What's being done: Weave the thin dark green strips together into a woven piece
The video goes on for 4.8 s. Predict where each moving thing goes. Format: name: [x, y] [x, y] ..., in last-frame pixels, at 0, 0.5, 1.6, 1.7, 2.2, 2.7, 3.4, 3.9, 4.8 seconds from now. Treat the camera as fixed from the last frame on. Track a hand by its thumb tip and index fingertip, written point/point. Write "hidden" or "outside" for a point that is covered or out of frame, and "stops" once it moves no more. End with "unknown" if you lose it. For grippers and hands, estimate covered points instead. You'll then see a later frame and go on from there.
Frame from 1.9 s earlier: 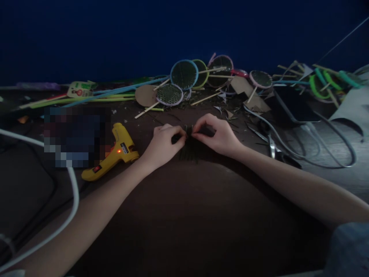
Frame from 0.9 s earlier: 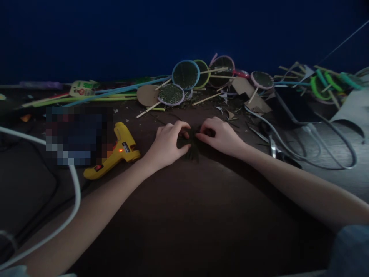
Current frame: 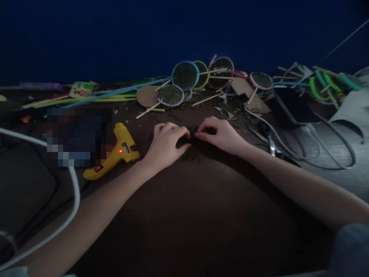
left hand: [186, 144]/[187, 139] [185, 141]/[186, 140] [185, 140]/[187, 141] [185, 140]/[187, 140] [185, 140]/[187, 140] [186, 143]/[190, 137] [186, 144]/[191, 132] [186, 144]/[191, 134] [192, 147]/[195, 140]
right hand: [194, 136]/[199, 138] [190, 140]/[191, 142] [195, 131]/[193, 125] [197, 130]/[194, 126] [195, 134]/[199, 131] [195, 142]/[198, 138] [196, 137]/[201, 138] stops

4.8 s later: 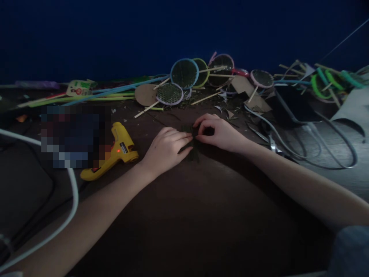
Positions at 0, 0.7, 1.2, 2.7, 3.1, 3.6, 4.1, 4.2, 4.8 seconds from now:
left hand: [191, 147]/[194, 140] [191, 146]/[194, 141] [190, 146]/[194, 140] [185, 140]/[187, 141] [185, 140]/[186, 143] [185, 140]/[187, 142] [186, 142]/[189, 140] stops
right hand: [196, 137]/[202, 139] [199, 138]/[206, 139] [200, 138]/[208, 139] [196, 126]/[193, 135] [194, 134]/[191, 129] [196, 132]/[198, 130] [197, 138]/[197, 136] [197, 140]/[197, 138] [198, 137]/[196, 134]

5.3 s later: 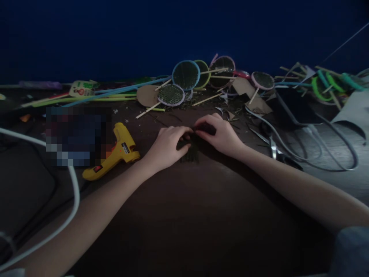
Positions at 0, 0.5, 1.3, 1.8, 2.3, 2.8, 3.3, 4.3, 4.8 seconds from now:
left hand: [188, 145]/[193, 135] [188, 145]/[185, 135] [188, 145]/[182, 139] [188, 144]/[183, 137] [188, 144]/[184, 137] [189, 144]/[184, 137] [190, 145]/[182, 138] [191, 148]/[180, 139] [190, 148]/[180, 139]
right hand: [198, 132]/[194, 129] [198, 138]/[195, 139] [196, 142]/[193, 139] [195, 142]/[191, 138] [195, 142]/[192, 139] [196, 142]/[192, 138] [196, 142]/[194, 139] stops

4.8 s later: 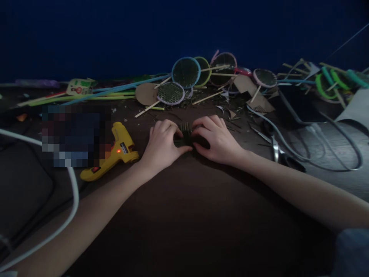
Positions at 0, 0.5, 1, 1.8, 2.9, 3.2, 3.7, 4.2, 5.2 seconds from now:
left hand: [190, 148]/[179, 138] [188, 148]/[179, 139] [189, 147]/[180, 139] [190, 147]/[182, 136] [190, 147]/[183, 136] [190, 147]/[183, 137] [190, 147]/[183, 137] [189, 147]/[186, 137] [178, 136]/[180, 138]
right hand: [195, 143]/[194, 140] [196, 143]/[193, 140] [197, 142]/[193, 140] [196, 143]/[193, 139] [196, 142]/[195, 139] [196, 142]/[195, 140] [196, 142]/[195, 139] [196, 143]/[195, 139] [196, 135]/[196, 137]

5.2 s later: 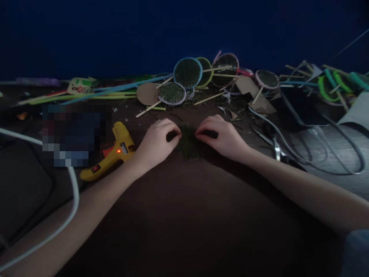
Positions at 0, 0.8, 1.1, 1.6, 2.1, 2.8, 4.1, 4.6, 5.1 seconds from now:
left hand: [179, 137]/[181, 139] [179, 143]/[179, 145] stops
right hand: [197, 136]/[197, 138] [195, 138]/[198, 143] [195, 137]/[198, 144] [195, 138]/[198, 144] [195, 137]/[197, 141] [192, 140]/[197, 145] stops

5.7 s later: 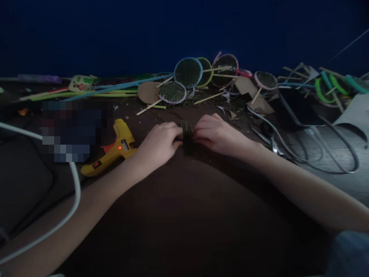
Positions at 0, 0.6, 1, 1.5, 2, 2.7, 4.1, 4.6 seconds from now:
right hand: [195, 138]/[196, 142] [195, 139]/[196, 142] [196, 142]/[195, 144] [195, 139]/[195, 142] [195, 141]/[198, 145] [196, 141]/[199, 148] [196, 138]/[195, 138] [200, 129]/[200, 130]

